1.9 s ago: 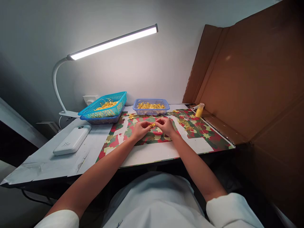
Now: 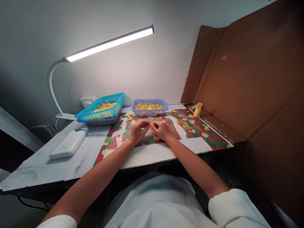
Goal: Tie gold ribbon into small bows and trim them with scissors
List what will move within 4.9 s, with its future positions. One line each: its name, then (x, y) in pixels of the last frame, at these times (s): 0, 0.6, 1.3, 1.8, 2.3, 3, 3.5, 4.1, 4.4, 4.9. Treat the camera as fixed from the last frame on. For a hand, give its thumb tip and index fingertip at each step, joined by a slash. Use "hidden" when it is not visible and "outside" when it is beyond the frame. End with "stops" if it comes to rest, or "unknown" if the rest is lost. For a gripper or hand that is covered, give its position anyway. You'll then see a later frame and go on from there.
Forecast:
gold ribbon bow with loop and silver bell: (150, 125) (150, 126) (150, 125) (149, 126) (146, 127) (144, 142) (143, 143) stops
pink-handled thread snips: hidden hidden hidden (158, 125) (161, 120) (151, 144) stops
left hand: (149, 125)/(150, 125) (148, 124)/(149, 127) (148, 125)/(149, 127) (148, 126)/(148, 123) (146, 128)/(141, 127) (144, 143)/(140, 143) (146, 143)/(142, 143) (145, 144)/(143, 144) stops
right hand: (152, 126)/(153, 129) (153, 126)/(155, 129) (153, 126)/(155, 129) (157, 126)/(160, 123) (161, 123)/(160, 125) (154, 146)/(155, 146) stops

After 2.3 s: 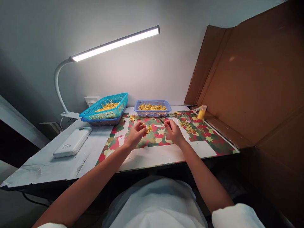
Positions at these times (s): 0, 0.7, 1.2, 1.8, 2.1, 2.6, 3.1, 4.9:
gold ribbon bow with loop and silver bell: (149, 129) (146, 144) (146, 145) (147, 145) (147, 145) (148, 146) (147, 145) (147, 124)
pink-handled thread snips: (164, 122) (154, 146) (154, 146) (155, 145) (155, 145) (155, 145) (156, 145) (187, 125)
left hand: (148, 129)/(143, 128) (146, 145)/(142, 144) (148, 145)/(144, 145) (147, 146)/(145, 146) (147, 146)/(145, 146) (148, 148)/(146, 147) (147, 145)/(144, 145) (147, 123)/(146, 125)
right hand: (164, 124)/(163, 126) (156, 148)/(157, 148) (156, 148)/(158, 148) (157, 147)/(159, 149) (157, 148)/(159, 148) (158, 147)/(159, 149) (159, 146)/(159, 148) (182, 124)/(178, 126)

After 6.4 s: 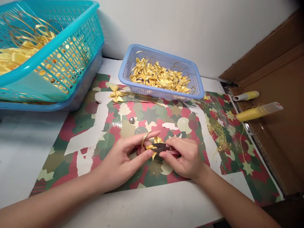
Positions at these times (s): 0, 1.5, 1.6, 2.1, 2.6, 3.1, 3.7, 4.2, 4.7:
left hand: (153, 150)/(157, 130) (151, 149)/(156, 130) (151, 149)/(156, 131) (151, 149)/(156, 129) (150, 150)/(156, 132) (149, 152)/(158, 137) stops
right hand: (161, 152)/(166, 153) (164, 149)/(170, 150) (164, 149)/(170, 150) (167, 149)/(172, 152) (166, 152)/(174, 161) (165, 152)/(174, 164) (165, 152)/(175, 162) (164, 152)/(172, 162) (164, 151)/(171, 159)

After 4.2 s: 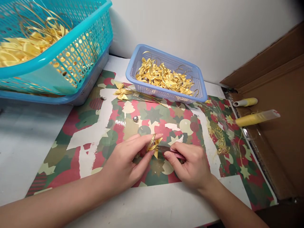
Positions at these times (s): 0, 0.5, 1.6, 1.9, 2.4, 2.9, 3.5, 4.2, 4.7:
gold ribbon bow with loop and silver bell: (155, 146) (154, 146) (156, 145) (158, 149) (158, 153) (158, 155) (159, 152) (158, 155) (158, 156)
pink-handled thread snips: (171, 151) (170, 150) (171, 150) (188, 141) (193, 142) (191, 141) (174, 156) stops
left hand: (151, 149)/(162, 136) (151, 149)/(161, 137) (151, 149)/(156, 140) (152, 152)/(151, 149) (149, 150)/(154, 157) (157, 156)/(159, 151) (150, 156)/(157, 165) (151, 159)/(158, 169) (151, 158)/(157, 167)
right hand: (167, 152)/(174, 161) (167, 151)/(173, 158) (170, 150)/(176, 161) (174, 146)/(181, 149) (168, 146)/(184, 150) (165, 148)/(182, 149) (172, 158)/(182, 164) (169, 157)/(182, 165) (169, 157)/(183, 165)

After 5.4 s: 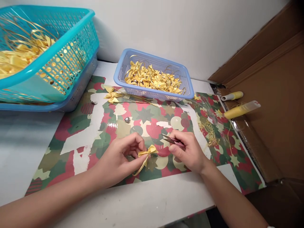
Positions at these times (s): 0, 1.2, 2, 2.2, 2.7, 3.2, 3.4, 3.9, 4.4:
gold ribbon bow with loop and silver bell: (149, 153) (148, 146) (152, 145) (150, 154) (146, 138) (149, 146) stops
pink-handled thread snips: (174, 142) (169, 139) (168, 136) (165, 145) (168, 128) stops
left hand: (149, 156)/(141, 156) (147, 146)/(140, 148) (143, 141)/(150, 137) (150, 151)/(151, 145) (147, 141)/(139, 139) (146, 141)/(145, 142) (149, 148)/(147, 147) (148, 145)/(146, 141) (149, 146)/(145, 149)
right hand: (166, 147)/(176, 151) (155, 143)/(155, 149) (159, 143)/(158, 148) (153, 149)/(154, 155) (164, 133)/(167, 128) (155, 144)/(160, 154) (156, 145)/(160, 155) (159, 149)/(163, 146) (153, 144)/(155, 147)

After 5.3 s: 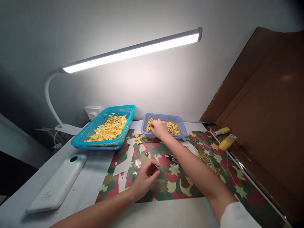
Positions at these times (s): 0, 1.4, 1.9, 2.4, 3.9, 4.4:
thin yellow thread strand: hidden (227, 156) (227, 156) (227, 155) (194, 176) (178, 177)
right hand: (151, 128)/(151, 129) (228, 131)/(231, 131) (225, 138)/(227, 139) (227, 139)/(228, 136) (211, 203)/(217, 214) (210, 209)/(212, 215)

